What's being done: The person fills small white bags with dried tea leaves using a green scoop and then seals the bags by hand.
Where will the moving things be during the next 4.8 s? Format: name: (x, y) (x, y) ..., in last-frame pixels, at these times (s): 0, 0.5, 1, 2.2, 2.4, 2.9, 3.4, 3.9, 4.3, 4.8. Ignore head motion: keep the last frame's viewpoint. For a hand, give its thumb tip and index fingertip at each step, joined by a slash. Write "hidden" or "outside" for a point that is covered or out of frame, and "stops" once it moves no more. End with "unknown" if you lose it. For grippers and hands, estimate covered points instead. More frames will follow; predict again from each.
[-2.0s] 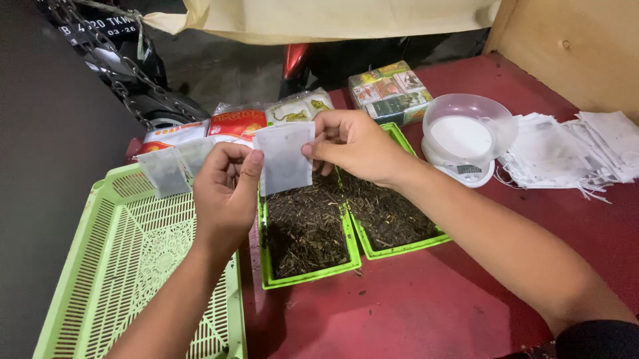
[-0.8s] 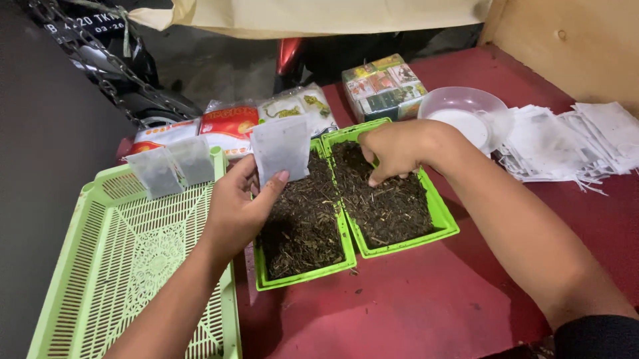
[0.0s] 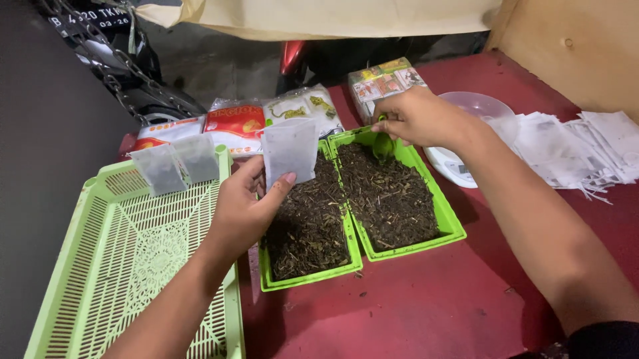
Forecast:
small white drawstring tea bag: (291, 152) (293, 157) (306, 163) (327, 185) (329, 185) (326, 183) (325, 182) (323, 181) stops
green plastic scoop: (382, 141) (390, 145) (390, 130) (370, 121) (369, 121) (370, 118) (367, 120) (362, 122) (363, 119) (366, 112)
left hand: (298, 171)/(291, 174) (302, 172)/(292, 179) (299, 183)/(307, 168) (310, 200)/(320, 180) (311, 201)/(320, 184) (309, 198)/(320, 184) (310, 197)/(319, 185) (308, 196)/(318, 186) stops
right hand: (382, 128)/(376, 123) (389, 112)/(387, 121) (398, 91)/(398, 100) (376, 63)/(378, 91) (373, 68)/(376, 92) (371, 72)/(378, 96) (370, 77)/(376, 100) (368, 84)/(371, 99) (371, 80)/(377, 96) (386, 65)/(385, 86)

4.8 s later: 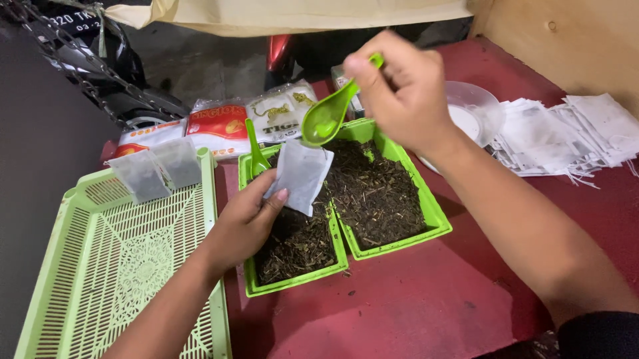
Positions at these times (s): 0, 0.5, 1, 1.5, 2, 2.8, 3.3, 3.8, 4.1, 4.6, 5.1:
small white drawstring tea bag: (302, 176) (246, 145) (264, 145) (272, 146) (273, 148) (266, 152) (265, 154) (273, 152) (272, 149) (301, 161) (303, 174)
green plastic scoop: (334, 107) (364, 140) (361, 135) stops
left hand: (288, 192)/(297, 187) (260, 170)/(254, 151) (277, 179)/(262, 143) (274, 174)/(260, 154) (244, 160)/(247, 156) (274, 168)/(265, 160) (277, 166)/(271, 167) (289, 177)/(282, 178) (282, 182)/(277, 180) (306, 193)/(297, 192) (270, 170)/(275, 158)
right hand: (354, 56)/(356, 78) (364, 109)/(365, 101) (313, 126)/(309, 129) (296, 127)/(294, 133) (297, 125)/(293, 132) (292, 135)/(287, 136) (279, 185)/(272, 168) (285, 173)/(275, 158) (284, 174)/(272, 153) (276, 168)/(280, 147) (282, 171)/(283, 161)

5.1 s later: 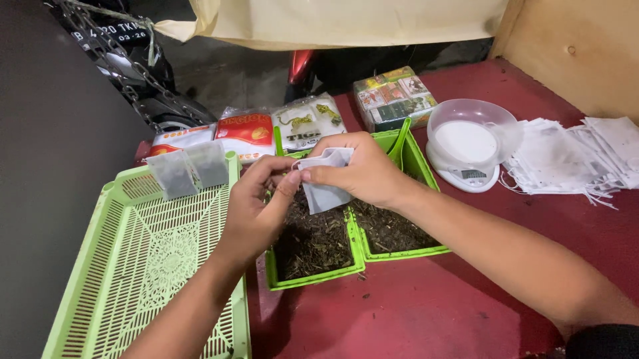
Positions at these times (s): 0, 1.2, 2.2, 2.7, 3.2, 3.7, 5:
small white drawstring tea bag: (326, 181) (328, 171) (346, 178) (418, 179) (494, 129) (490, 97) (465, 111)
left hand: (295, 175)/(300, 164) (264, 158)/(272, 158) (273, 168)/(282, 168) (383, 192)/(377, 169) (490, 128)/(482, 129) (484, 93)/(476, 96) (447, 108)/(441, 112)
right hand: (305, 177)/(307, 168) (311, 157)/(309, 150) (331, 159)/(325, 165) (413, 167)/(404, 162) (492, 115)/(484, 107) (493, 97)/(489, 79) (484, 102)/(485, 86)

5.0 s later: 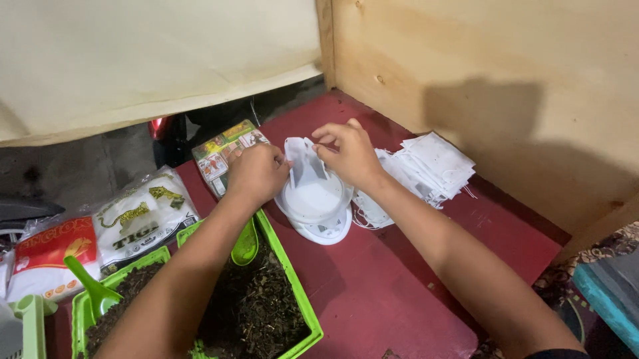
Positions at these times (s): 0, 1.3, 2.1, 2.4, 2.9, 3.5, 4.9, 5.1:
small white drawstring tea bag: (305, 162) (303, 162) (303, 162) (303, 162) (303, 162) (303, 168) (168, 295) outside
left hand: (286, 163)/(285, 166) (285, 185)/(281, 188) (273, 185)/(270, 189) (277, 190)/(273, 191) (283, 160)/(278, 153) (290, 155)/(286, 153) (179, 243)/(169, 240) (106, 292)/(99, 293)
right hand: (317, 151)/(313, 136) (344, 150)/(341, 145) (346, 151)/(345, 149) (336, 164)/(335, 158) (319, 151)/(317, 138) (313, 150)/(310, 147) (202, 219)/(187, 211) (98, 276)/(81, 279)

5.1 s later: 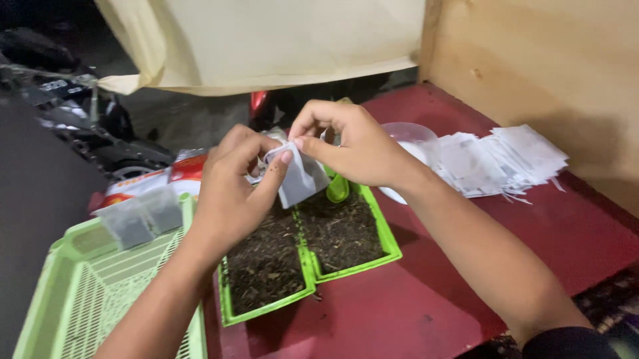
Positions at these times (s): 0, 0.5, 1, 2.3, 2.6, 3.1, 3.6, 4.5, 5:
small white drawstring tea bag: (299, 176) (251, 207) (244, 202) (237, 182) (240, 184) (242, 191) (241, 192) (237, 197) (196, 203)
left hand: (290, 156)/(285, 156) (244, 189)/(247, 193) (238, 194)/(236, 191) (249, 203)/(239, 209) (251, 203)/(246, 205) (262, 207)/(253, 205) (261, 203)/(251, 198) (235, 203)/(225, 186) (205, 174)/(200, 180)
right hand: (294, 140)/(288, 138) (266, 184)/(263, 184) (257, 215)/(246, 203) (258, 202)/(248, 193) (257, 205)/(248, 198) (258, 202)/(247, 195) (261, 199)/(252, 199) (260, 204)/(246, 186) (212, 179)/(212, 164)

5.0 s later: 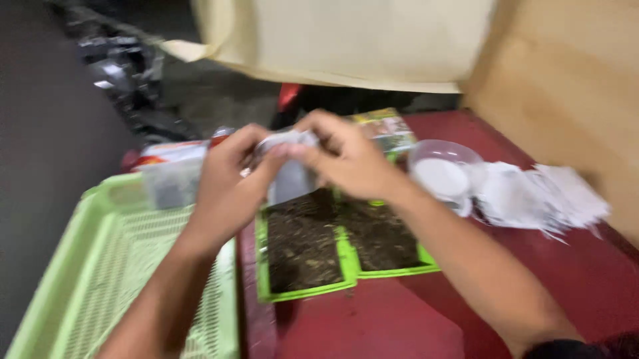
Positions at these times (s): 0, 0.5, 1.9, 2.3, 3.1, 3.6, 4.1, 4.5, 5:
small white drawstring tea bag: (289, 170) (164, 161) (103, 181) (107, 196) (121, 194) (118, 195) (115, 201) stops
left hand: (289, 147)/(282, 151) (156, 127)/(157, 143) (74, 167)/(82, 173) (82, 182)/(86, 190) (96, 181)/(95, 185) (109, 180)/(104, 171) (143, 158)/(135, 160) (254, 170)/(248, 170) (340, 235)/(335, 231)
right hand: (294, 152)/(291, 139) (180, 118)/(191, 121) (114, 156)/(115, 155) (119, 172)/(129, 175) (132, 170)/(137, 168) (123, 163)/(127, 157) (166, 152)/(167, 148) (256, 162)/(266, 157) (386, 243)/(386, 243)

